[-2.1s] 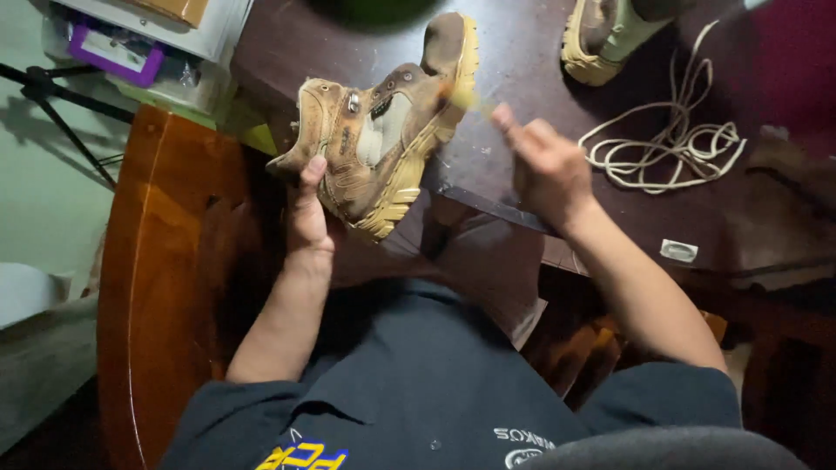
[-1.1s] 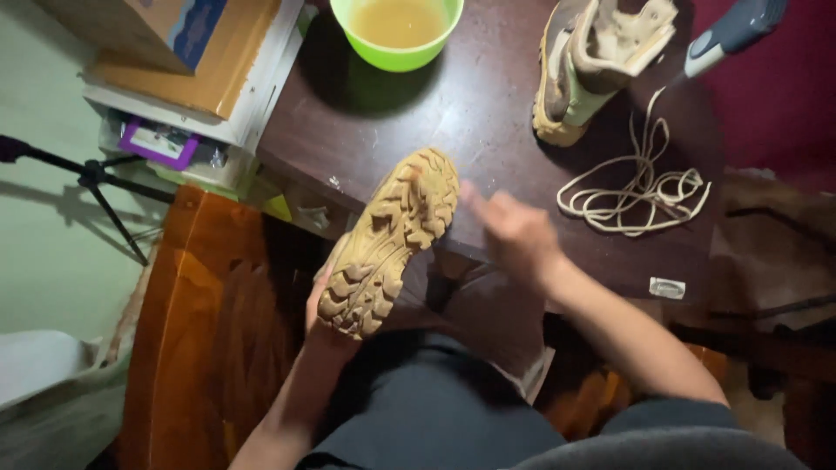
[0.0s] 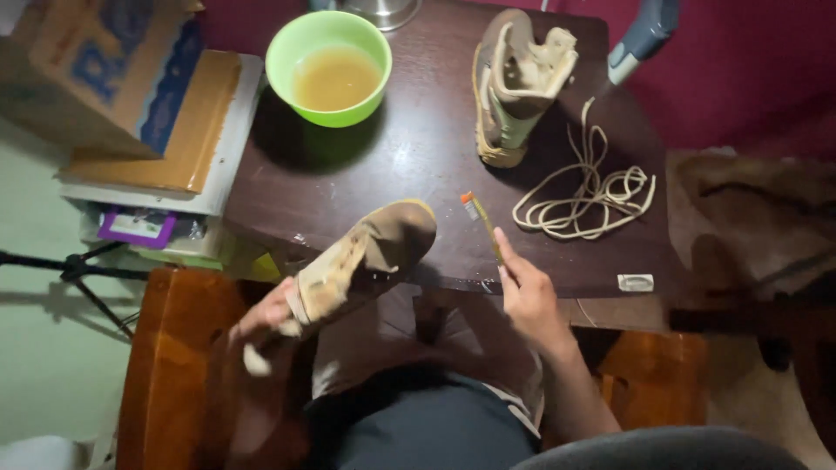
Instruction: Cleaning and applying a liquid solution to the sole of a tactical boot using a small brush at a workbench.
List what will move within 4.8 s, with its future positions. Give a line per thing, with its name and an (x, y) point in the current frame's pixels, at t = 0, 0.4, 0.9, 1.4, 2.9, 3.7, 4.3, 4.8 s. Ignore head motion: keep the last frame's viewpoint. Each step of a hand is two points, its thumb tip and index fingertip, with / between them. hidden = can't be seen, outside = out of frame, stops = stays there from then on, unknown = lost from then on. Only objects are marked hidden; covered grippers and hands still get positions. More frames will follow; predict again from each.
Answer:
tan tactical boot: (350, 272) (366, 310) (387, 318) (396, 321) (405, 313) stops
yellow toothbrush with orange tip: (485, 223) (447, 263) (467, 265) (470, 248) (445, 303) (413, 329) (464, 287) (475, 276)
left hand: (302, 328)/(279, 300) (357, 389)/(368, 386) (404, 391)/(417, 384) (415, 397)/(431, 384) (423, 408)/(445, 385) (429, 401)/(453, 382) (426, 400)/(450, 382) (424, 396)/(446, 380)
right hand: (505, 273)/(495, 230) (490, 338)/(464, 275) (506, 338)/(480, 276) (505, 316)/(486, 261) (499, 384)/(467, 314) (468, 386)/(434, 334) (496, 358)/(472, 295) (514, 343)/(486, 281)

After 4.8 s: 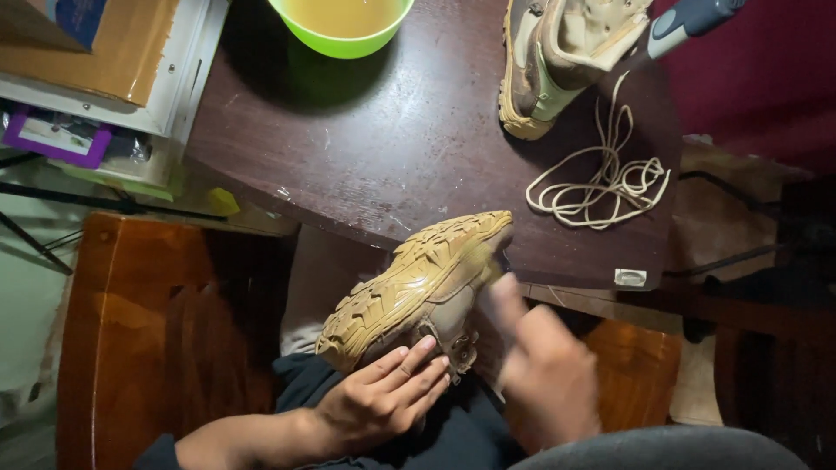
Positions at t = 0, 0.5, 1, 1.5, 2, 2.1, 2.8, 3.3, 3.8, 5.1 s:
tan tactical boot: (415, 298) (411, 300) (418, 299) (417, 293) (398, 266) (389, 257) (348, 247) (345, 246) (340, 236) (320, 257)
yellow toothbrush with orange tip: (489, 266) (511, 233) (506, 231) (510, 232) (538, 213) (518, 203) (463, 195) (465, 194) (456, 193) (387, 201)
left hand: (428, 395)/(450, 377) (424, 396)/(445, 383) (422, 389)/(447, 381) (413, 378)/(441, 373) (389, 356)/(401, 350) (361, 350)/(372, 331) (283, 285)/(274, 275) (283, 287)/(270, 276) (281, 280)/(261, 264) (276, 273)/(303, 261)
right hand: (522, 342)/(501, 275) (535, 307)/(526, 252) (528, 296)/(523, 244) (529, 294)/(523, 244) (546, 274)/(549, 227) (527, 263)/(532, 219) (495, 268)/(477, 212) (494, 263)/(480, 210) (466, 257)/(470, 217) (430, 257)/(403, 214)

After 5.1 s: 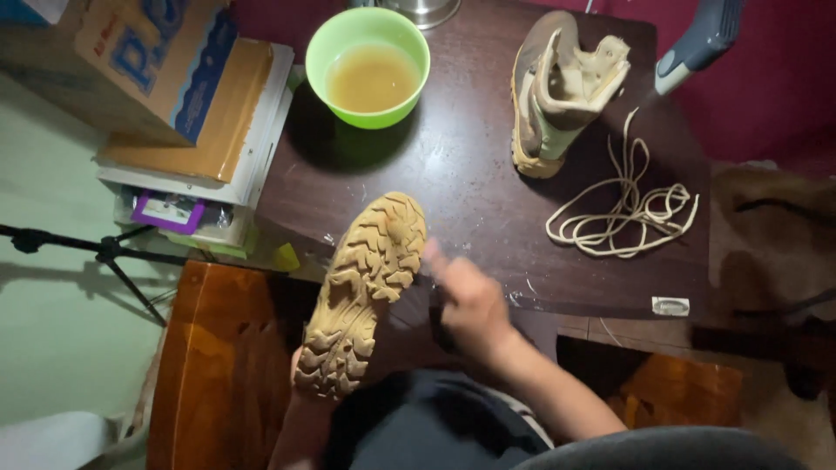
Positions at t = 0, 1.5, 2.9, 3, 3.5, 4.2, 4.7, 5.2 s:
tan tactical boot: (362, 294) (350, 286) (409, 227) (413, 233) (403, 232) (380, 230) (383, 255) (449, 266)
yellow toothbrush with orange tip: (413, 239) (421, 250) (404, 318) (416, 298) (441, 271) (444, 259) (484, 214) (537, 180)
left hand: (324, 308)/(347, 298) (322, 304)/(347, 308) (369, 250)/(391, 244) (372, 247)/(394, 243) (367, 249)/(374, 251) (343, 256)/(315, 246) (337, 260)/(299, 239) (389, 324)/(372, 281)
right hand: (455, 287)/(426, 249) (461, 295)/(442, 260) (460, 327)/(427, 314) (460, 313)/(434, 295) (481, 288)/(452, 273) (490, 291)/(452, 266) (518, 244)/(499, 212) (540, 212)/(460, 218)

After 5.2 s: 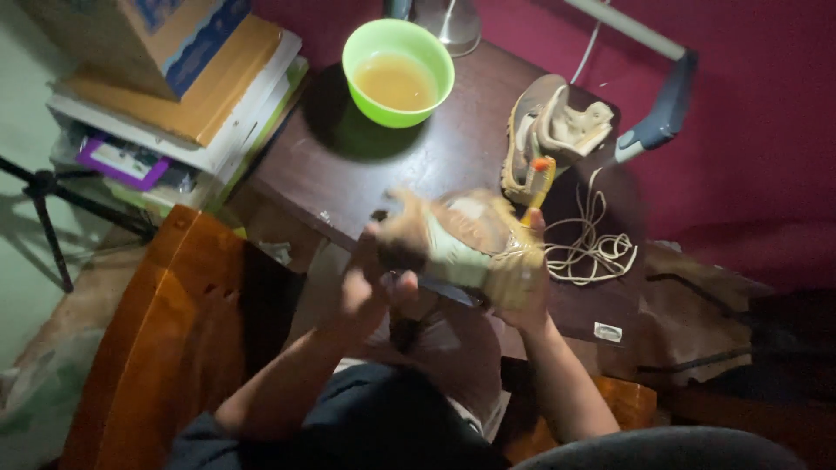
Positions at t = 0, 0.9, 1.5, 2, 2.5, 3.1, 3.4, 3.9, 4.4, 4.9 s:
tan tactical boot: (460, 244) (378, 243) (381, 248) (389, 241) (390, 239) (397, 229) (398, 234) stops
yellow toothbrush with orange tip: (541, 189) (467, 244) (424, 242) (432, 225) (441, 231) (437, 232) (432, 235) (423, 236) (425, 234) (439, 232)
left hand: (416, 274)/(394, 241) (370, 274)/(372, 253) (370, 282)/(375, 267) (384, 283)/(380, 263) (380, 268)/(377, 255) (396, 257)/(378, 231) (406, 256)/(389, 247) (402, 255)/(393, 257) (402, 257)/(398, 259) (398, 250)/(396, 258)
right hand: (537, 217)/(468, 210) (487, 309)/(480, 262) (466, 299)/(446, 247) (468, 281)/(445, 237) (466, 302)/(452, 245) (468, 289)/(457, 242) (463, 288)/(454, 245) (457, 293)/(445, 247) (456, 285)/(440, 244) (460, 295)/(447, 247)

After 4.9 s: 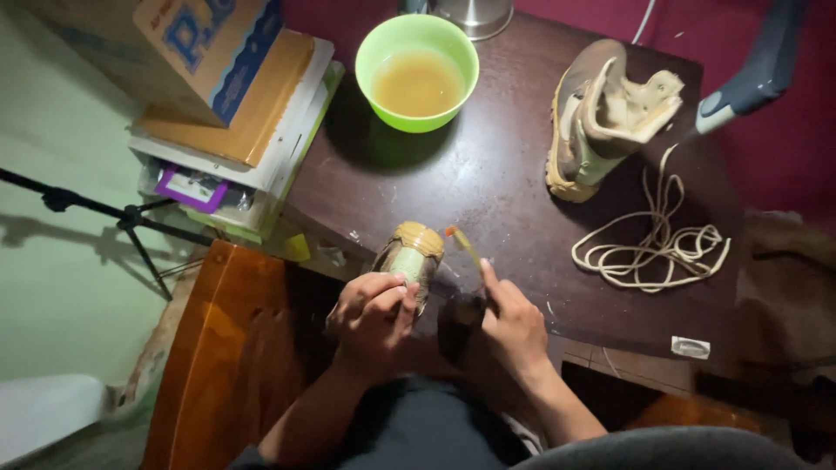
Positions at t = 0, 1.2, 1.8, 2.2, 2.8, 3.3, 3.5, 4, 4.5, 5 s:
tan tactical boot: (405, 265) (409, 267) (373, 283) (405, 234) (413, 240) (401, 251) (394, 249) (394, 250) (396, 245) (389, 253)
yellow toothbrush with orange tip: (468, 247) (459, 250) (507, 264) (530, 268) (518, 283) (478, 252) (475, 251) (474, 246) (481, 238) (492, 240)
left hand: (414, 281)/(409, 292) (409, 288)/(391, 295) (447, 330)/(443, 330) (479, 278)/(470, 287) (481, 281)/(465, 281) (406, 275)/(382, 288) (401, 273)/(377, 286) (405, 273)/(381, 287) (410, 268)/(386, 285) (412, 281)/(391, 297)
right hand: (495, 315)/(476, 264) (468, 313)/(469, 271) (505, 316)/(514, 284) (524, 317)/(534, 286) (517, 331)/(525, 294) (477, 312)/(478, 280) (471, 307)/(467, 285) (466, 309)/(471, 278) (476, 297)/(482, 266) (491, 300)/(495, 267)

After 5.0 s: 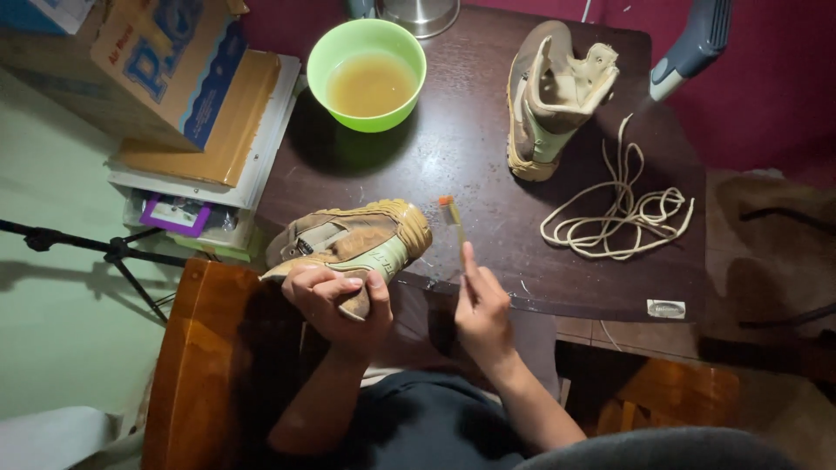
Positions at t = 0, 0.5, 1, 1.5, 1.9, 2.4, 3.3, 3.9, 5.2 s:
tan tactical boot: (350, 248) (351, 243) (338, 269) (344, 268) (332, 263) (324, 251) (330, 256) (328, 272) (336, 271)
yellow toothbrush with orange tip: (457, 225) (458, 216) (432, 241) (437, 225) (376, 275) (368, 201) (381, 243) (384, 229) (382, 212)
left hand: (376, 271)/(357, 290) (374, 266)/(353, 284) (286, 265)/(267, 271) (259, 235)/(262, 248) (230, 219)/(249, 234) (228, 183)/(247, 214) (297, 157)/(292, 179) (308, 194)/(275, 197) (318, 198)/(318, 187)
right hand: (465, 284)/(462, 250) (467, 277)/(462, 242) (446, 293)/(441, 269) (450, 281)/(439, 267) (420, 291)/(407, 277) (422, 230)/(392, 222) (435, 267)/(399, 247) (433, 259)/(401, 238) (434, 250)/(399, 236)

